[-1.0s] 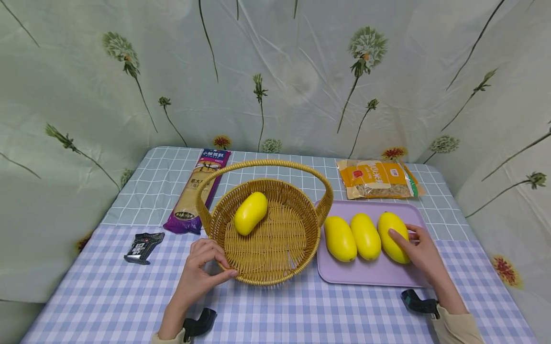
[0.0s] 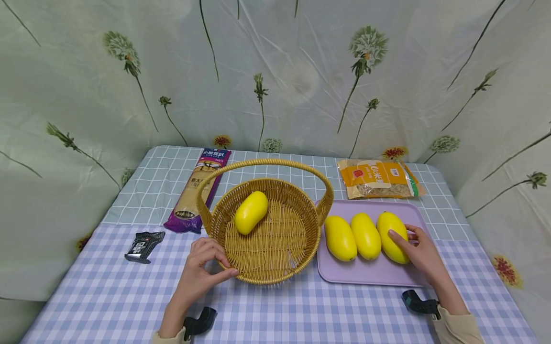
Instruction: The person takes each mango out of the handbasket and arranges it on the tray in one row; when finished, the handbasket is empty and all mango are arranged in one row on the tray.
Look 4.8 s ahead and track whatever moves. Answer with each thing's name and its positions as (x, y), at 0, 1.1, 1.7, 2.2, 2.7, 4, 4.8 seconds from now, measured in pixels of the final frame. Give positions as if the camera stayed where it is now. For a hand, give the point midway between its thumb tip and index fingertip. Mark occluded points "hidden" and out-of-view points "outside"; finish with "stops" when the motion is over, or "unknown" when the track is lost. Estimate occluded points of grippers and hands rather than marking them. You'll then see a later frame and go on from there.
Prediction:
right hand: (399, 232) (376, 222) (318, 233) (277, 225) (256, 206) (249, 203) (248, 203)

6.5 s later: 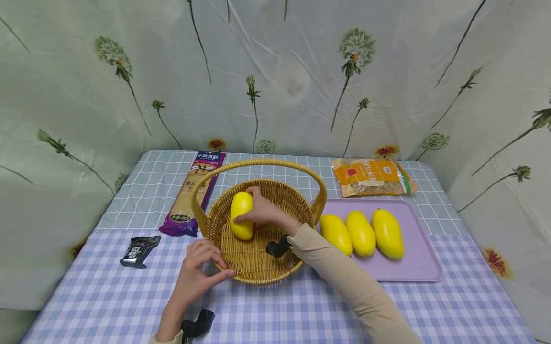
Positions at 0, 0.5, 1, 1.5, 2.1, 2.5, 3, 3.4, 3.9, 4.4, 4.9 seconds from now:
yellow mango: (242, 216) (244, 214) (247, 209) (251, 209) (262, 215) (280, 225) (321, 233) (370, 223) (409, 215) (426, 218) (419, 225)
right hand: (238, 207) (238, 206) (241, 200) (244, 201) (257, 211) (277, 224) (320, 232) (371, 221) (416, 213) (432, 214) (428, 221)

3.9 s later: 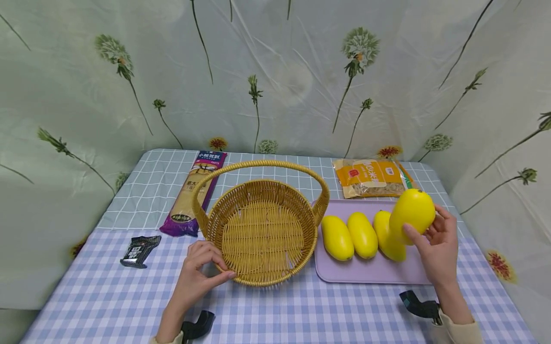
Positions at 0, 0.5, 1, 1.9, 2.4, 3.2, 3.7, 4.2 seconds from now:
yellow mango: (412, 217) (429, 220) (422, 227) (417, 233) (416, 235) (417, 236) (419, 236) hidden
right hand: (419, 215) (435, 216) (431, 224) (425, 230) (425, 230) (427, 232) (434, 233) unknown

